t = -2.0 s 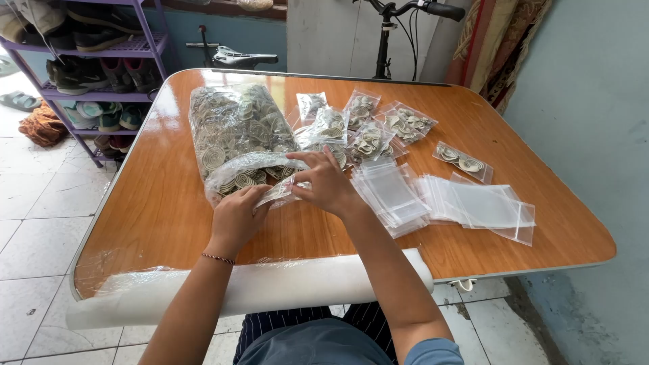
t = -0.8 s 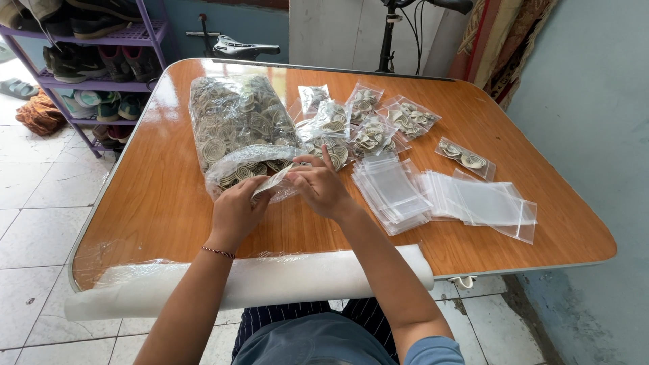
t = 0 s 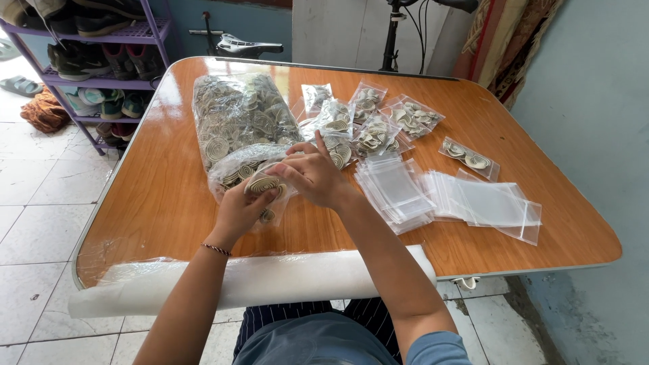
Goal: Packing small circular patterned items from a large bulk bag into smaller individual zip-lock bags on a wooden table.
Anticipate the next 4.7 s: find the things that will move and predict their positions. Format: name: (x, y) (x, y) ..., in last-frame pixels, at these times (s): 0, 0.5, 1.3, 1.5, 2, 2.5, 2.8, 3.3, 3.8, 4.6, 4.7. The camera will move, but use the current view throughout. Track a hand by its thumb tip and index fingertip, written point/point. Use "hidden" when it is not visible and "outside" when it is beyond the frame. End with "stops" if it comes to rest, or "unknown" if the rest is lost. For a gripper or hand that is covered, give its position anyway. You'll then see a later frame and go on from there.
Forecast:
round spiral-patterned chip: (266, 185) (266, 185) (281, 168) (283, 170) (282, 171) (267, 183) (262, 179) (260, 182) stops
right hand: (276, 167)/(270, 176) (259, 177)/(268, 188) (291, 155)/(293, 162) (287, 169)/(294, 162) (290, 167)/(289, 166) (274, 173)/(277, 177) (269, 165)/(270, 169) (265, 179)/(268, 169) (266, 179)/(266, 172) (265, 184)/(263, 175) (263, 184)/(262, 175)

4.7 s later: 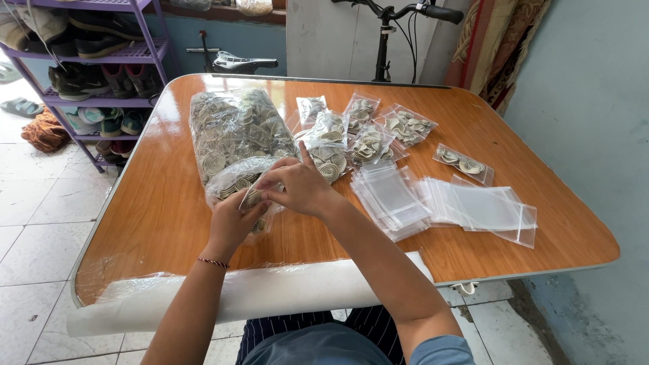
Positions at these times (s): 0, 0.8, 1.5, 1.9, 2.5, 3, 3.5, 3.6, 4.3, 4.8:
small clear zip-lock bag of spiral chips: (260, 207) (239, 185) (258, 199) (263, 200) (262, 197) (246, 188) (247, 192) (252, 200) (244, 188) (233, 190)
round spiral-patterned chip: (253, 197) (236, 186) (253, 197) (259, 200) (259, 196) (244, 193) (245, 198) (244, 200) (243, 194) (228, 196)
left hand: (268, 205)/(258, 197) (247, 180)/(250, 172) (245, 186)/(252, 182) (259, 191)/(262, 188) (253, 188)/(258, 178) (232, 178)/(250, 177) (236, 183)/(238, 174) (236, 182)/(237, 177) (231, 183)/(243, 167) (225, 177)/(227, 176)
right hand: (258, 195)/(257, 186) (248, 207)/(259, 168) (257, 212)/(267, 191) (268, 207)/(271, 194) (262, 199)/(274, 192) (255, 212)/(268, 188) (253, 215)/(265, 195) (252, 218)/(261, 196) (262, 203)/(267, 189) (284, 194)/(285, 179)

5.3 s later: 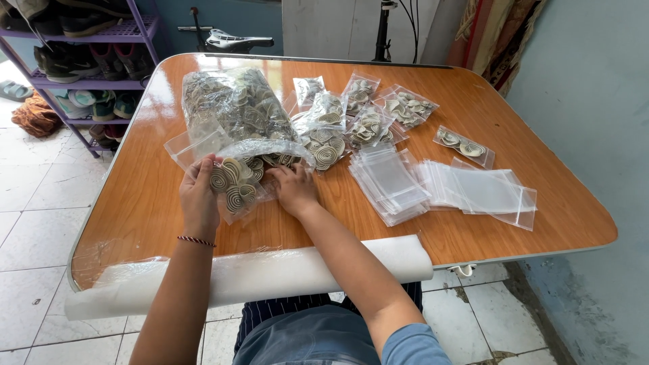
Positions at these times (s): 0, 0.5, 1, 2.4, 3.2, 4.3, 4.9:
small clear zip-lock bag of spiral chips: (223, 174) (225, 174) (228, 175) (260, 203) (258, 202) (220, 172) (222, 173)
left hand: (209, 158)/(214, 156) (212, 160)/(218, 156) (218, 161)/(224, 156) (265, 189)/(270, 183) (264, 190)/(269, 181) (212, 161)/(214, 156) (216, 162)/(218, 156)
right hand: (277, 184)/(269, 173) (277, 183)/(271, 176) (281, 171)/(276, 156) (292, 156)/(291, 154) (283, 153)/(277, 160) (270, 185)/(261, 170) (265, 182)/(269, 175)

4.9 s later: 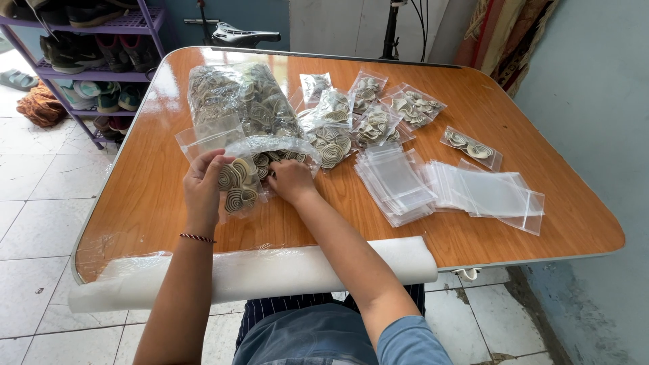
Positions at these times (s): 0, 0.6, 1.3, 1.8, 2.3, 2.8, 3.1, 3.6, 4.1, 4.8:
small clear zip-lock bag of spiral chips: (227, 168) (233, 171) (255, 182) (257, 187) stops
large round spiral-patterned chips: hidden (276, 163) (298, 135) (281, 151) (267, 163) (261, 168) (255, 170) (254, 175) (255, 178) (257, 179)
left hand: (222, 158)/(223, 151) (229, 160)/(230, 152) (261, 173)/(257, 164) (270, 180)/(265, 175) (268, 179)/(265, 175) (265, 177)/(261, 177) (265, 176)/(258, 178) (267, 175)/(265, 172) stops
right hand: (270, 178)/(273, 172) (278, 171)/(279, 163) (297, 139)/(301, 129) (278, 151)/(272, 141) (268, 156)/(262, 150) (268, 159)/(272, 156) (263, 158)/(275, 162) (264, 165)/(267, 161) (258, 168)/(265, 169) (264, 170)/(264, 162)

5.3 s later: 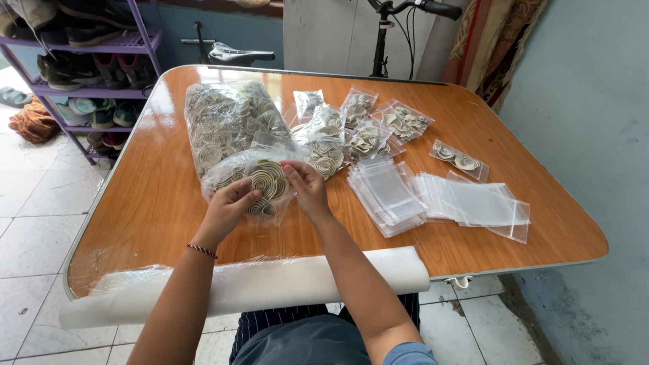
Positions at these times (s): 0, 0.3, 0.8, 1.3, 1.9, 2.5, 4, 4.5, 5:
small clear zip-lock bag of spiral chips: (266, 182) (266, 191) (231, 176) (233, 178) (239, 183) (238, 174) stops
large round spiral-patterned chips: (266, 180) (264, 188) (232, 177) (232, 177) (237, 179) stops
left hand: (264, 192)/(266, 178) (281, 207)/(276, 193) (243, 185)/(235, 179) (246, 185)/(238, 178) (248, 187)/(241, 178) (248, 186)/(240, 178) (250, 189)/(241, 181) stops
right hand: (286, 166)/(281, 162) (276, 175)/(279, 170) (324, 157)/(311, 179) (280, 185)/(279, 167) (279, 192)/(287, 170) (278, 190)/(271, 179) (271, 193)/(271, 188) (273, 191)/(268, 181) (280, 185)/(282, 179)

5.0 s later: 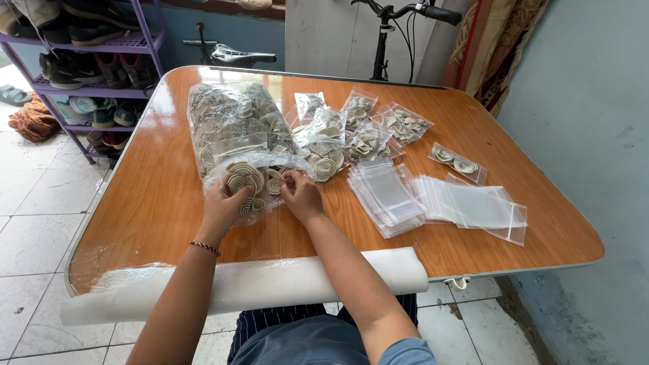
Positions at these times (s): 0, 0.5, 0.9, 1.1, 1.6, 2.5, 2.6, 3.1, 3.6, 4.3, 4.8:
round spiral-patterned chip: hidden hidden hidden hidden hidden hidden hidden (296, 173) (277, 190) (284, 177) (290, 166)
right hand: (282, 186)/(283, 180) (279, 195)/(281, 173) (278, 195)/(278, 183) (278, 194)/(277, 185) (278, 195)/(271, 182) (275, 195)/(270, 190) (276, 191)/(275, 192) (285, 176)/(292, 168) (280, 194)/(273, 182) (276, 185)/(277, 181) (298, 169)/(297, 165)

